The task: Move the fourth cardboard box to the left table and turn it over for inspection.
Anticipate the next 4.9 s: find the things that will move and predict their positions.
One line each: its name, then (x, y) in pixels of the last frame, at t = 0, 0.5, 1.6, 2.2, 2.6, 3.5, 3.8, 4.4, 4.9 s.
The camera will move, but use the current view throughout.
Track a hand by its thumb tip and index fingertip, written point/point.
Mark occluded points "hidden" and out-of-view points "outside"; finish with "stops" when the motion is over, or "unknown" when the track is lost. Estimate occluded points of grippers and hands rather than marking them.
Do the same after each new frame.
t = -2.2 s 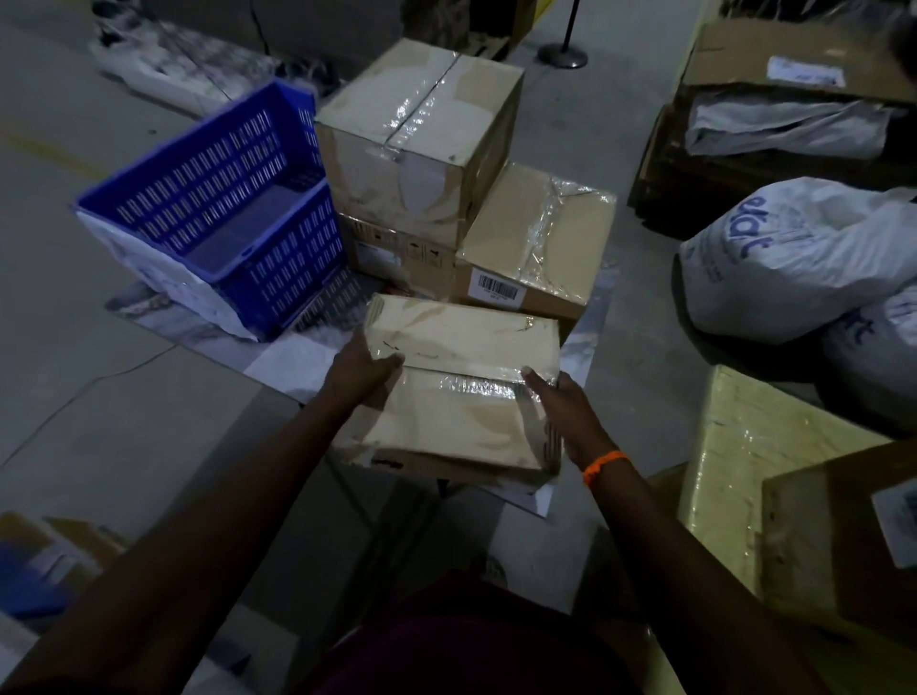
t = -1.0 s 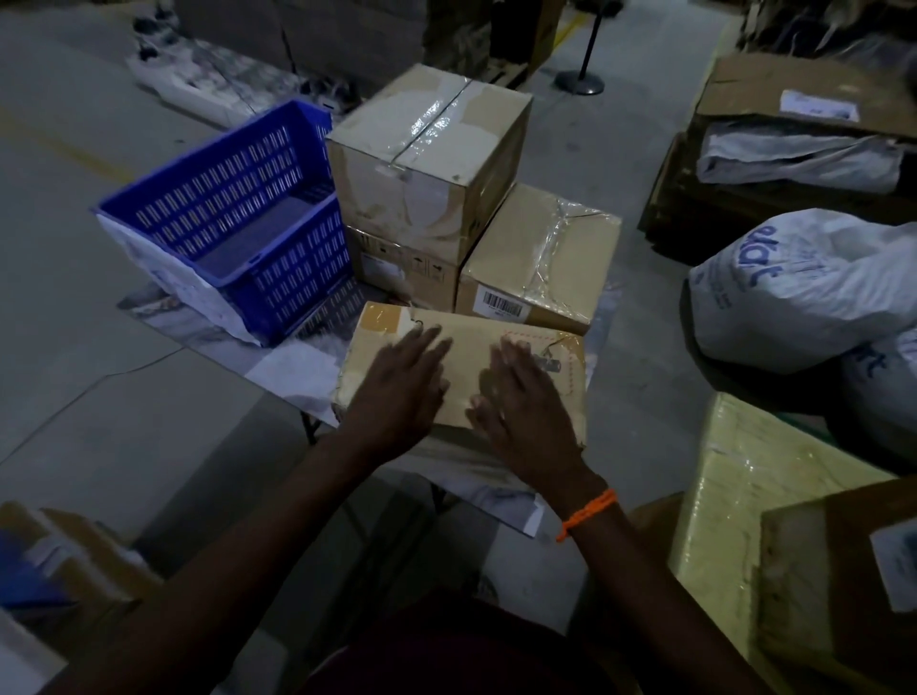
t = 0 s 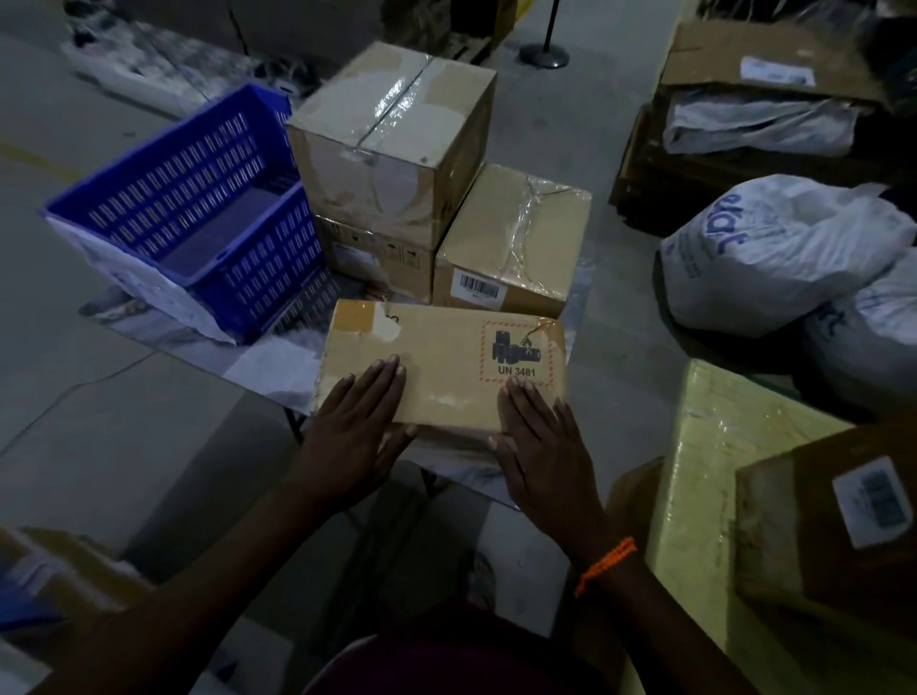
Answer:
light cardboard box with brown tape: (441, 377) (445, 379) (467, 415) (471, 414) (472, 409) (471, 412) (469, 414) (421, 384) (372, 361)
left hand: (409, 425)/(397, 373) (372, 342)/(365, 311) (387, 436)/(356, 405) (459, 398)/(457, 368) (459, 398)/(459, 363) (428, 482)/(424, 437) (438, 499)/(424, 431) (352, 448)/(339, 392) (351, 392)/(284, 364)
right hand: (497, 433)/(505, 391) (523, 363)/(534, 357) (545, 452)/(577, 436) (472, 393)/(483, 358) (472, 393)/(482, 357) (506, 487)/(517, 444) (539, 475)/(579, 443) (480, 415)/(476, 385) (414, 302)/(446, 265)

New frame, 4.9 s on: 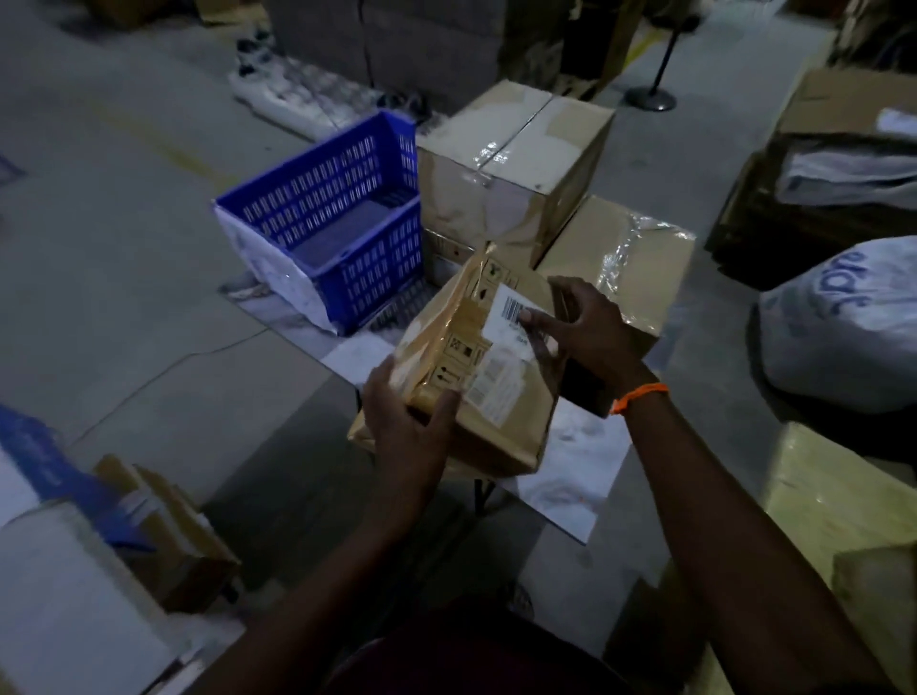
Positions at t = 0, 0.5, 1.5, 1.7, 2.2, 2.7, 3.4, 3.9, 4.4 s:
light cardboard box with brown tape: (470, 361) (516, 367) (524, 352) (525, 357) (529, 354) (524, 363) (454, 409) (453, 406) (487, 377)
left hand: (451, 385)/(395, 352) (466, 297)/(470, 303) (519, 355)/(516, 331) (506, 388)/(508, 362) (489, 387)/(494, 355) (446, 437)/(443, 419) (389, 426)/(382, 401) (397, 510)/(390, 481) (399, 371)/(391, 337)
right hand: (517, 313)/(548, 284) (590, 344)/(598, 329) (537, 350)/(554, 317) (552, 396)/(557, 361) (577, 407)/(570, 372) (548, 471)/(570, 434) (510, 433)/(521, 399) (520, 502)/(524, 476) (590, 362)/(576, 357)

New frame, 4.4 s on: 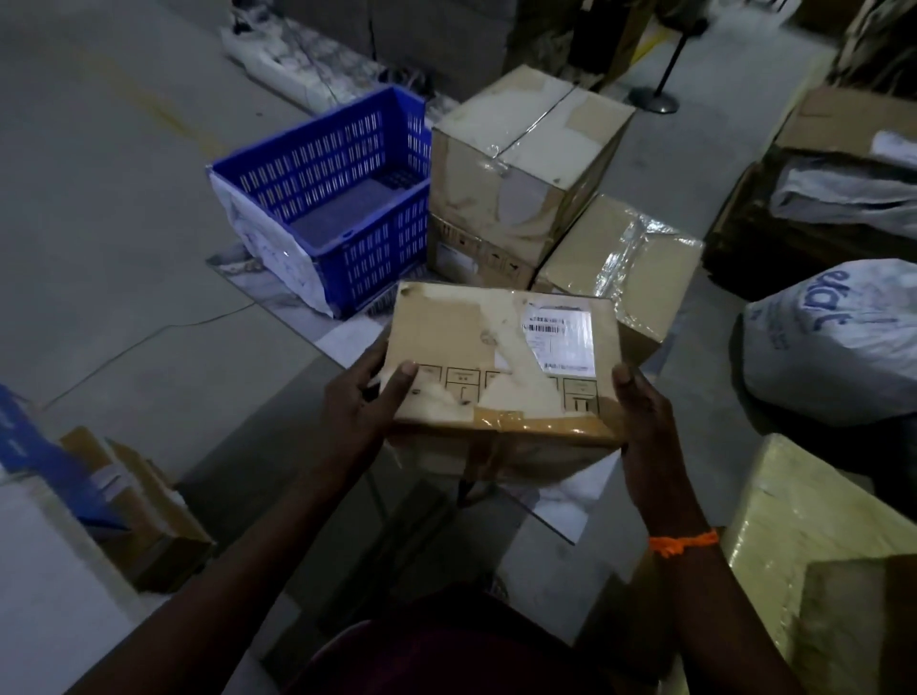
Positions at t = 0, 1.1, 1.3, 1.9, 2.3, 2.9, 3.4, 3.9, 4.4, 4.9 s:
light cardboard box with brown tape: (502, 377) (513, 385) (514, 384) (512, 385) (504, 379) (539, 390) (634, 344) (627, 272) (619, 252) (618, 239)
left hand: (412, 365)/(403, 328) (526, 363)/(520, 324) (528, 385)/(521, 348) (488, 411)/(503, 372) (436, 454)/(436, 414) (477, 378)/(472, 333) (584, 390)/(593, 271) (606, 263)/(608, 205) (597, 231)/(589, 195) (605, 223)/(603, 192)
right hand: (612, 369)/(591, 361) (551, 361)/(566, 328) (552, 384)/(557, 355) (578, 428)/(586, 396) (547, 490)/(570, 451) (630, 452)/(641, 421) (761, 399)/(780, 362) (759, 278)/(778, 256) (684, 308)/(737, 262) (742, 277)/(724, 276)

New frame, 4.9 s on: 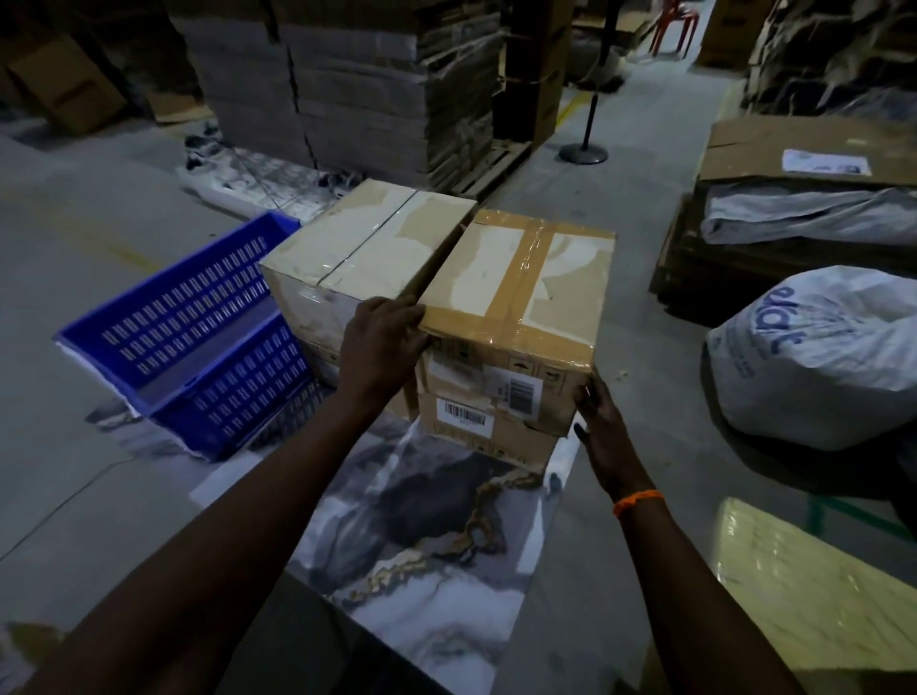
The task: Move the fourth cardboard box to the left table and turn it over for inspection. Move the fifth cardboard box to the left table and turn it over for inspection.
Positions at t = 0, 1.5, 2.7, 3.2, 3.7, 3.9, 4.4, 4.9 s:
brown cardboard box with hazard labels: (867, 684) (867, 684) outside outside (613, 610) (463, 572) (408, 529) (380, 535)
left hand: (427, 337)/(420, 305) (406, 403)/(399, 336) outside unknown
right hand: (572, 378)/(585, 361) (495, 466)/(547, 428) outside unknown

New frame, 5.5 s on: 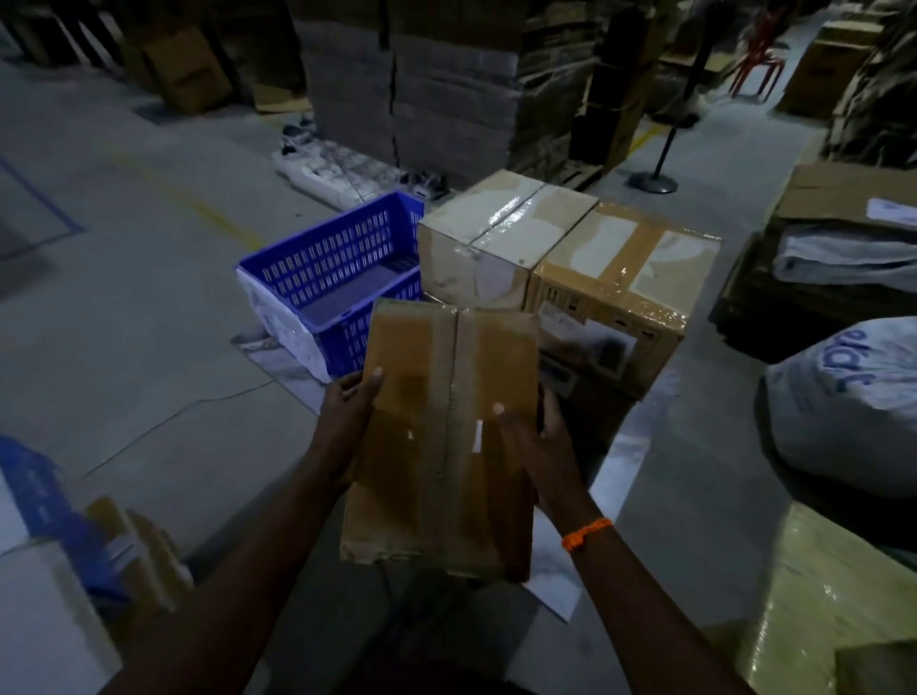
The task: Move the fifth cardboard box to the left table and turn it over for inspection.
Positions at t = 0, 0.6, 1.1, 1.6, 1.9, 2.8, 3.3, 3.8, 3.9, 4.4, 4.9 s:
brown cardboard box with hazard labels: (444, 437) (475, 415) (474, 412) (463, 405) (455, 418) (468, 464) (469, 466) (461, 413) (469, 400) (493, 424) (494, 429)
left hand: (382, 365)/(371, 375) (363, 408)/(390, 410) (392, 357)/(392, 352) (389, 380)/(376, 355) (385, 443)/(353, 387) (381, 488)/(381, 486) (387, 437)/(386, 405) (362, 431)/(367, 389) (363, 415)/(377, 403) (394, 421)/(395, 424) (396, 411)/(398, 407)
right hand: (500, 402)/(524, 372) (582, 425)/(560, 436) (546, 361)/(540, 359) (532, 368)/(526, 359) (556, 368)/(529, 360) (555, 476)/(546, 482) (506, 404)/(510, 400) (564, 361)/(540, 364) (585, 372)/(550, 383) (595, 468)/(572, 466) (608, 444)/(587, 446)

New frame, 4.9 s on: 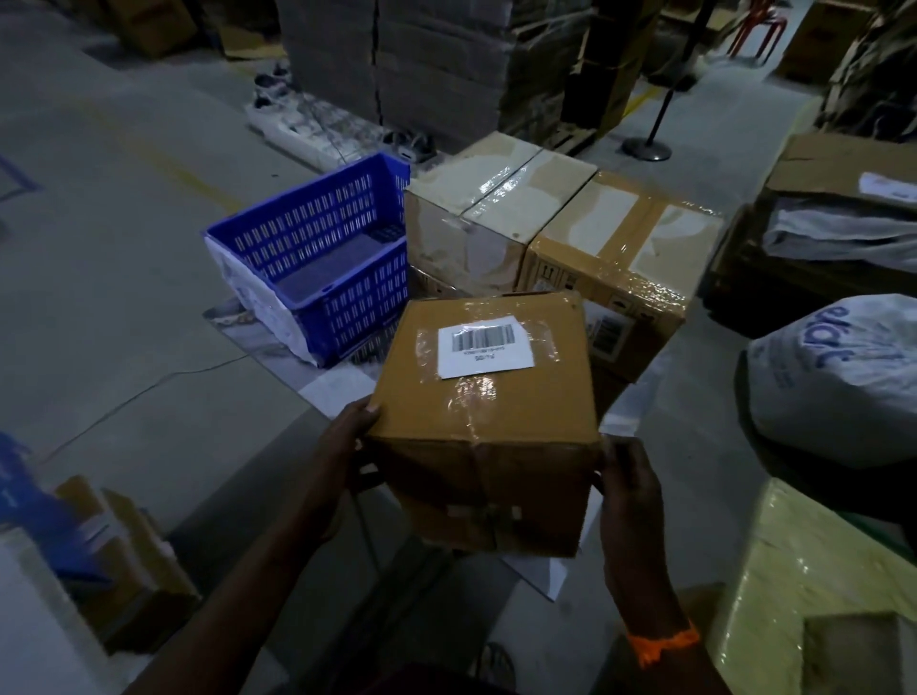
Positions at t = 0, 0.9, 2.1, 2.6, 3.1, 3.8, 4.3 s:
brown cardboard box with hazard labels: (487, 418) (448, 430) (470, 476) (469, 486) (472, 479) (502, 470) (502, 470)
left hand: (382, 401)/(384, 394) (318, 439)/(345, 440) (330, 501)/(345, 462) (367, 439)/(380, 434) (360, 446)/(365, 401) (390, 464)/(386, 444) (381, 459)/(394, 464)
right hand: (608, 439)/(585, 438) (490, 455)/(528, 437) (563, 590)/(592, 540) (607, 496)/(579, 499) (620, 459)/(598, 452) (618, 522)/(630, 508) (489, 486)/(499, 453)

